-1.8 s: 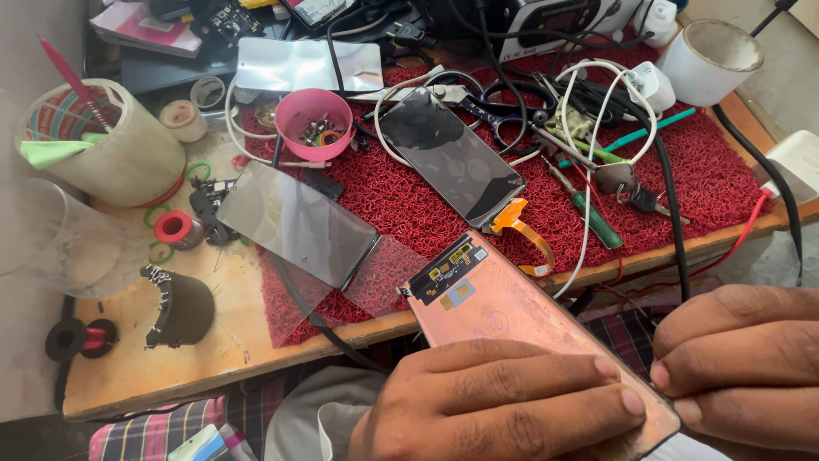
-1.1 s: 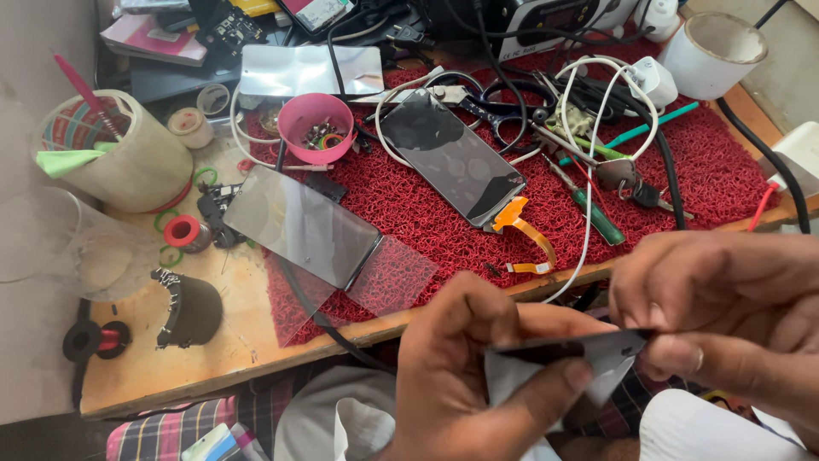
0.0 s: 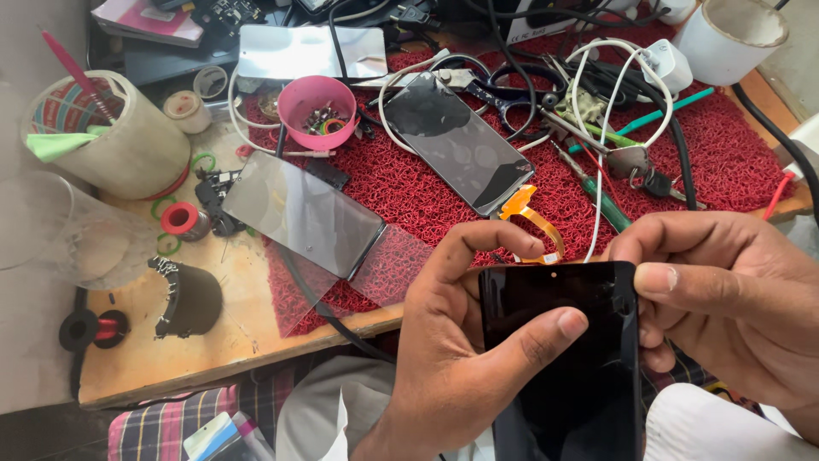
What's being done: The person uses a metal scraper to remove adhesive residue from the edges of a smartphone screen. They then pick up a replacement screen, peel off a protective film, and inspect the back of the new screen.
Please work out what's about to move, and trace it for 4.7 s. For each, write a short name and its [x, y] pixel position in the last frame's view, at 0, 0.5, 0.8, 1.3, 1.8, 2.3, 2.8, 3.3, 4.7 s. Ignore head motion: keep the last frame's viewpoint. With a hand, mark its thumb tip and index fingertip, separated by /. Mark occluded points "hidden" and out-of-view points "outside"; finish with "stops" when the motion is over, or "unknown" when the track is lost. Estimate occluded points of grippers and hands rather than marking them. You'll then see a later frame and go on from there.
smartphone screen with copper back: [563, 371] [568, 364] [558, 357] [549, 338] [535, 338] [533, 342] [542, 344] [544, 345] [535, 353]
left hand: [572, 320]/[531, 247] [535, 293]/[529, 227] [530, 307]/[522, 211] [513, 303]/[512, 200] [505, 299]/[501, 196] [513, 306]/[513, 202] [519, 300]/[526, 203] [514, 289]/[533, 202] [502, 296]/[524, 206]
right hand: [652, 267]/[620, 279] [644, 252]/[613, 262] [644, 239]/[612, 247] [636, 236]/[600, 237] [616, 241]/[612, 248] [614, 253]/[588, 219] [620, 251]/[597, 207] [632, 250]/[620, 229] [635, 265]/[643, 261]

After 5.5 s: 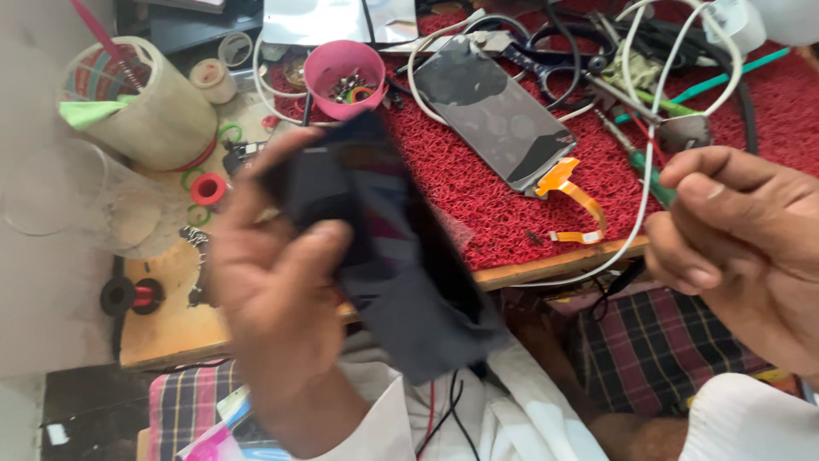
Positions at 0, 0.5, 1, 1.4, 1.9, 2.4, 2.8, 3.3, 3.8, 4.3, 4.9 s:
smartphone screen with copper back: [384, 250] [283, 252] [374, 245] [452, 235] [470, 229] [474, 233] [479, 233] [488, 237] [494, 247] [495, 246] [481, 216]
left hand: [345, 235]/[311, 137] [220, 251]/[173, 161] [336, 226]/[297, 144] [428, 223]/[397, 147] [447, 212]/[422, 142] [452, 211]/[429, 143] [453, 211]/[433, 143] [462, 214]/[445, 144] [469, 220]/[462, 153] [473, 219]/[464, 153] [439, 190]/[392, 121]
right hand: [700, 182]/[671, 191] [622, 230]/[605, 224] [557, 278]/[547, 252] [549, 277]/[535, 248] [549, 278]/[549, 263] [552, 273]/[550, 267] [572, 244]/[564, 233] [554, 258]/[517, 221] [554, 258]/[531, 202] [557, 263]/[533, 206] [559, 280]/[505, 279]

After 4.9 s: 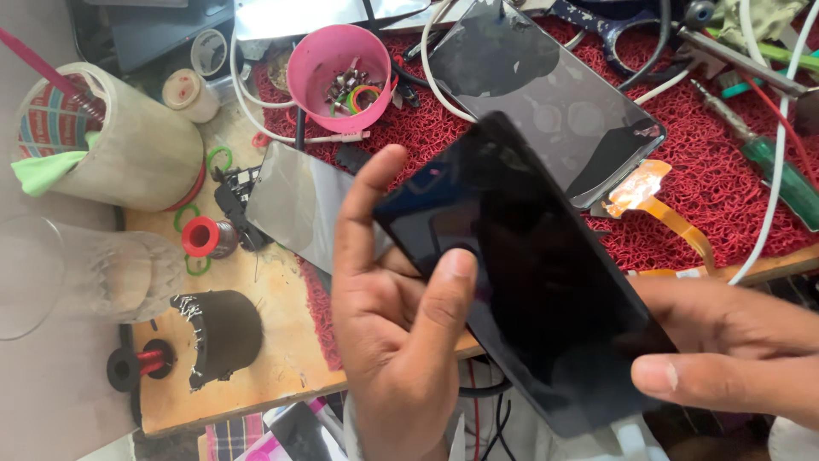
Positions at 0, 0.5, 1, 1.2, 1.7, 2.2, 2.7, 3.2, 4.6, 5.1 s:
smartphone screen with copper back: [527, 275] [519, 248] [500, 305] [481, 310] [489, 281] [505, 269] [513, 267] [510, 271] [548, 281] [564, 292]
left hand: [466, 267]/[395, 163] [512, 281]/[384, 152] [631, 437]/[498, 161] [566, 419]/[491, 157] [523, 314]/[499, 199] [535, 303]/[524, 231] [531, 296]/[524, 258] [504, 275]/[503, 253] [586, 309]/[584, 285] [590, 316]/[581, 283]
right hand: [643, 356]/[563, 326] [676, 292]/[561, 275] [660, 380]/[693, 150] [690, 282]/[624, 196] [665, 310]/[611, 310] [655, 299]/[627, 291] [650, 296]/[635, 282] [656, 308]/[630, 297] [645, 304]/[646, 297] [656, 305]/[654, 302]

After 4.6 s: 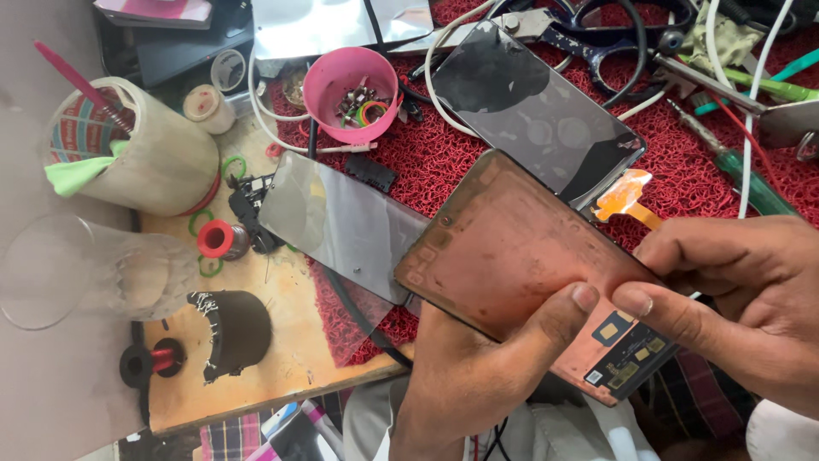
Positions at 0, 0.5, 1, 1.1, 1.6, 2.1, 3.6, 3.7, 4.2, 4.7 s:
smartphone screen with copper back: [544, 275] [559, 286] [651, 322] [652, 320] [672, 308] [642, 363] [596, 282] [594, 282] [599, 286] [592, 285]
left hand: [578, 298]/[576, 277] [581, 301]/[573, 272] [594, 406]/[629, 359] [616, 405]/[638, 373] [655, 381]/[677, 395] [633, 356]/[625, 325] [543, 257]/[570, 276] stops
right hand: [635, 300]/[636, 294] [645, 301]/[644, 300] [682, 317]/[691, 310] [692, 330]/[712, 329] [710, 330]/[727, 331] [714, 314]/[708, 301] [678, 278]/[698, 306] [678, 278]/[697, 309] [667, 285]/[681, 327] [669, 295]/[668, 324]

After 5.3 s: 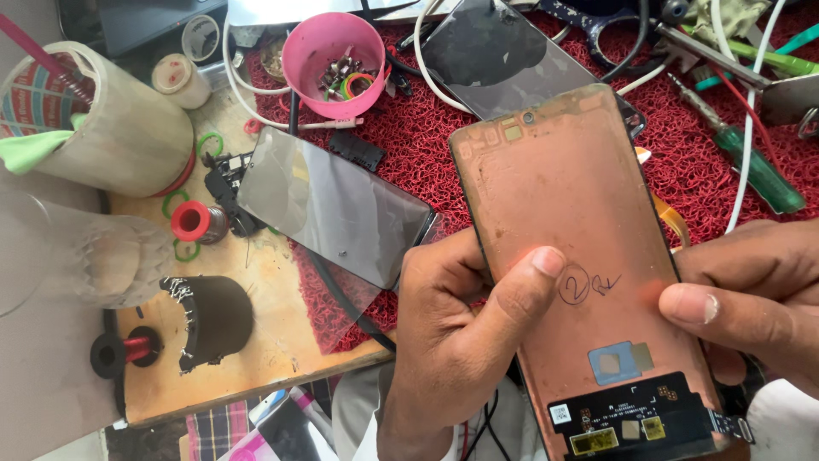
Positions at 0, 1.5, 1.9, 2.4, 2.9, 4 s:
smartphone screen with copper back: [582, 275] [570, 267] [582, 197] [588, 190] [590, 190] [591, 175]
left hand: [541, 262]/[565, 272] [532, 250]/[552, 259] [561, 279]/[550, 199] [567, 276]/[555, 195] [572, 270]/[560, 195] [564, 270]/[546, 175]
right hand: [667, 294]/[684, 330] [658, 288]/[669, 324] [665, 265]/[667, 289] [658, 267]/[662, 287] [659, 270]/[664, 286] [656, 278]/[651, 280]

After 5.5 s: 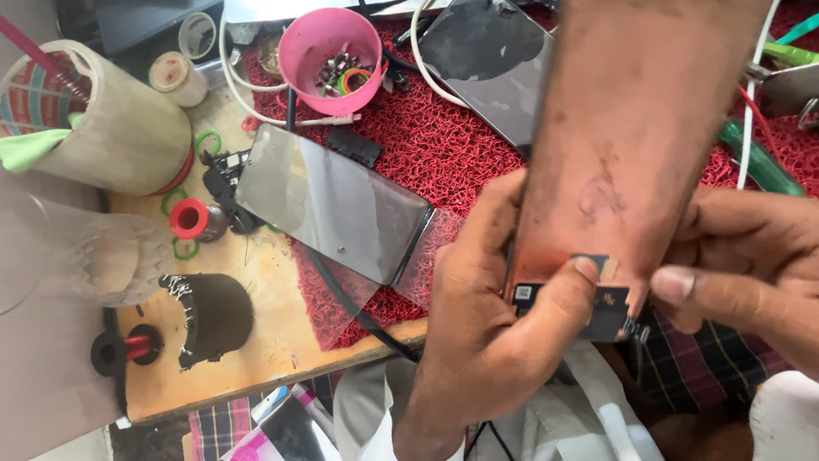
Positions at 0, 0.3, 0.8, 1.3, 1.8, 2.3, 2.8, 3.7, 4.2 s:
smartphone screen with copper back: [621, 160] [615, 212] [617, 219] [620, 219] [670, 232] [725, 214] [653, 202] [639, 174] [644, 185]
left hand: [580, 264]/[566, 184] [600, 259]/[600, 234] [570, 276]/[593, 266] [568, 288]/[599, 246] [606, 305]/[635, 235] [658, 320]/[724, 220] [648, 292]/[662, 220] [634, 255]/[637, 239] [633, 259]/[638, 245]
right hand: [667, 275]/[638, 247] [659, 282]/[623, 253] [656, 300]/[622, 270] [662, 300]/[627, 271] [712, 276]/[663, 217] [737, 247]/[707, 200] [723, 263]/[666, 189] [691, 239]/[672, 206] [692, 232]/[667, 209]

